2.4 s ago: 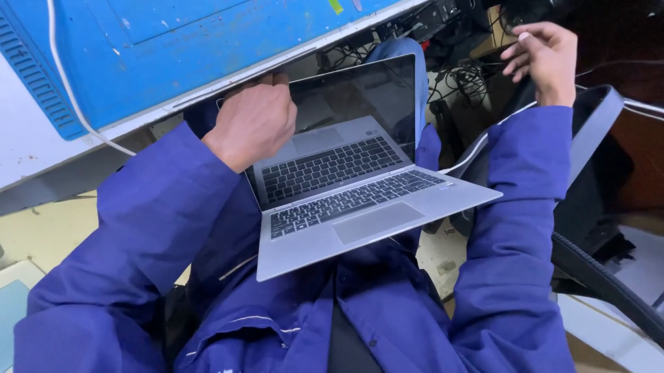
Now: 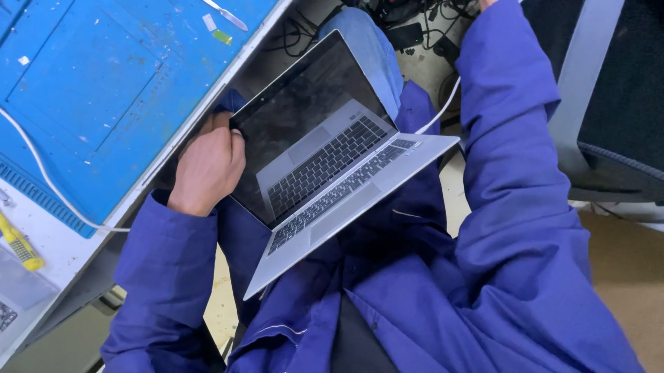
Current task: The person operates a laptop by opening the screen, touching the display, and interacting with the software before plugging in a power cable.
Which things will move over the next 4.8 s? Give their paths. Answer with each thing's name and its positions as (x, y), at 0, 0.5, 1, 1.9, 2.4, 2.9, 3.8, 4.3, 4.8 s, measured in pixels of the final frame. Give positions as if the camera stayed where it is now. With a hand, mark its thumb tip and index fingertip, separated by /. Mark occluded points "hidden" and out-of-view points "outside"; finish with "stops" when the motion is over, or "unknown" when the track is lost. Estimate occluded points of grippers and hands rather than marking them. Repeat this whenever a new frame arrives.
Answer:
open silver HP laptop: (336, 181) (330, 182) (324, 182) (320, 183) (321, 171) (334, 117) (322, 170) (315, 186) (318, 186)
left hand: (234, 123)/(229, 142) (236, 130)/(231, 129) (242, 125)/(232, 117) (248, 131)/(235, 124) (253, 126)/(236, 119) (259, 116)/(239, 117) (244, 125)/(226, 110) (246, 134)/(238, 149) (224, 149)/(234, 121)

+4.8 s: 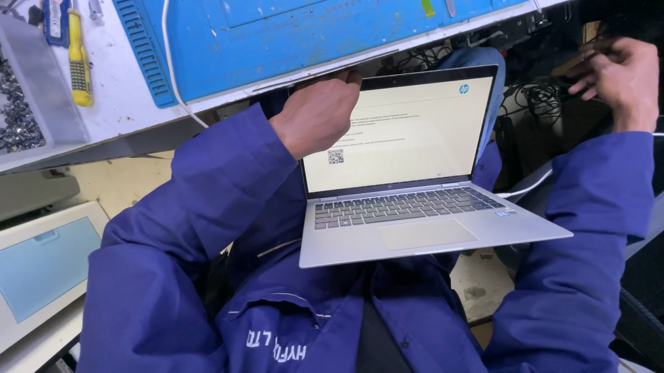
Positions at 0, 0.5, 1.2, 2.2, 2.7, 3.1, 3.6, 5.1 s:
open silver HP laptop: (392, 192) (392, 197) (392, 194) (378, 185) (382, 185) (386, 184) (384, 180) (377, 182)
left hand: (332, 104)/(352, 83) (326, 106)/(356, 82) (342, 130)/(355, 83) (327, 120)/(352, 83) (329, 130)/(355, 84) (323, 122)/(354, 81) (324, 120)/(356, 76) (326, 115)/(351, 79)
right hand: (593, 61)/(580, 56) (591, 56)/(583, 54) (593, 69)/(580, 63) (555, 257)/(507, 169) (535, 177)/(487, 159) (557, 173)/(493, 166) (538, 170)/(485, 171) (567, 190)/(557, 175)

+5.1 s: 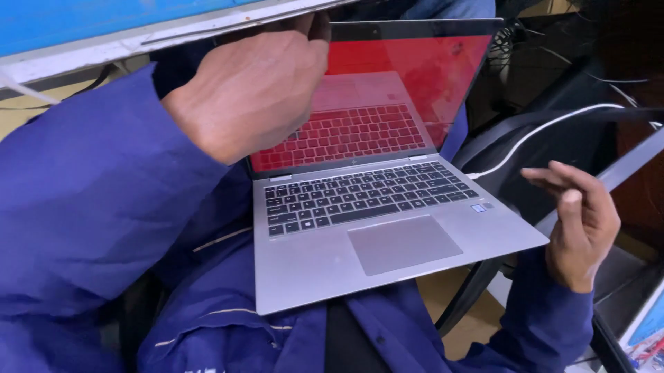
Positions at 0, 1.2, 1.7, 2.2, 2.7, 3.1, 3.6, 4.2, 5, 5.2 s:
open silver HP laptop: (353, 171) (362, 175) (362, 173) (402, 150) (412, 122) (410, 122) (415, 120) (406, 134) (410, 142) (408, 142)
left hand: (282, 75)/(318, 19) (318, 67)/(320, 20) (327, 60)/(331, 5) (332, 46)/(315, 55) (328, 27)/(313, 15) (326, 23)/(312, 10) (328, 24)/(311, 21) (327, 27)/(313, 23) (331, 35)/(317, 27) (332, 37)/(321, 13)
right hand: (565, 189)/(549, 166) (475, 251)/(512, 225) (470, 245)/(510, 212) (481, 213)/(497, 198) (476, 193)/(491, 182) (476, 202)/(492, 188) (483, 196)/(498, 185) (472, 219)/(505, 190) (483, 228)/(516, 203) (478, 228)/(514, 199)

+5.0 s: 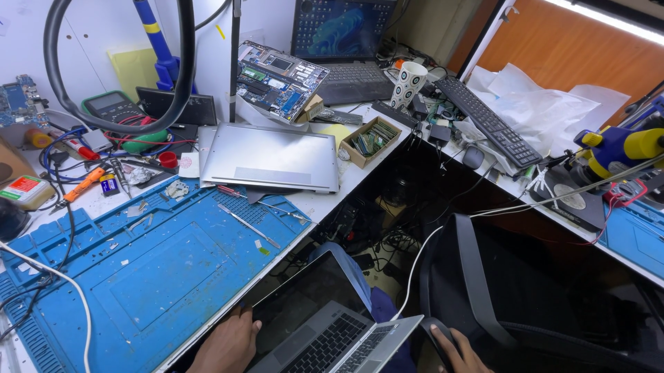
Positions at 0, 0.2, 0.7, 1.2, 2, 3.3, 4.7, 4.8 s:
right hand: (434, 360)/(432, 326) (441, 364)/(433, 325) (447, 372)/(432, 325) (446, 371)/(433, 326) stops

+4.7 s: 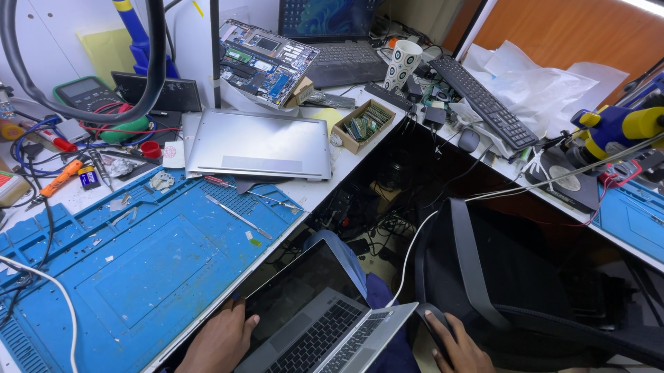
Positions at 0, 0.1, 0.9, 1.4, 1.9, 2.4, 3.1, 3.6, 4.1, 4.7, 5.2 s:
open silver HP laptop: (339, 334) (339, 333) (340, 334) (339, 334) (339, 334) (340, 334) (339, 335) (339, 335) (337, 340) (316, 364) (307, 362)
left hand: (258, 317)/(246, 305) (258, 318)/(245, 305) (260, 317)/(245, 305) (260, 318)/(245, 305) (260, 317)/(245, 303) (260, 318)/(246, 308) (259, 318)/(245, 303) (259, 318)/(245, 303) (255, 318)/(245, 314) (250, 325)/(247, 317) (262, 331)/(248, 333)
right hand: (435, 351)/(429, 311) (435, 351)/(429, 311) (436, 351)/(429, 310) (435, 351)/(429, 310) (435, 351)/(429, 311) (435, 351)/(429, 310) (434, 351)/(428, 310) (435, 352)/(429, 311) (434, 350)/(429, 310) (440, 355)/(438, 317) (443, 361)/(443, 327)

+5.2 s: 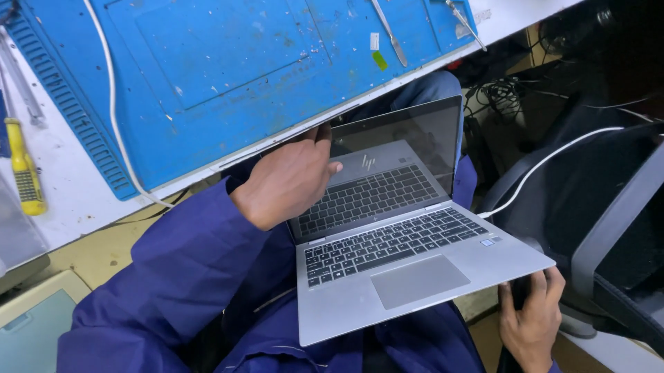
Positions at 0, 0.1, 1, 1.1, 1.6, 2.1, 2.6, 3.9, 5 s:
left hand: (339, 168)/(321, 159) (339, 168)/(324, 151) (339, 170)/(318, 169) (339, 169)/(320, 163) (338, 169)/(324, 155) (338, 170)/(317, 166) (339, 172)/(321, 155) (336, 169)/(323, 130) (338, 169)/(320, 156)

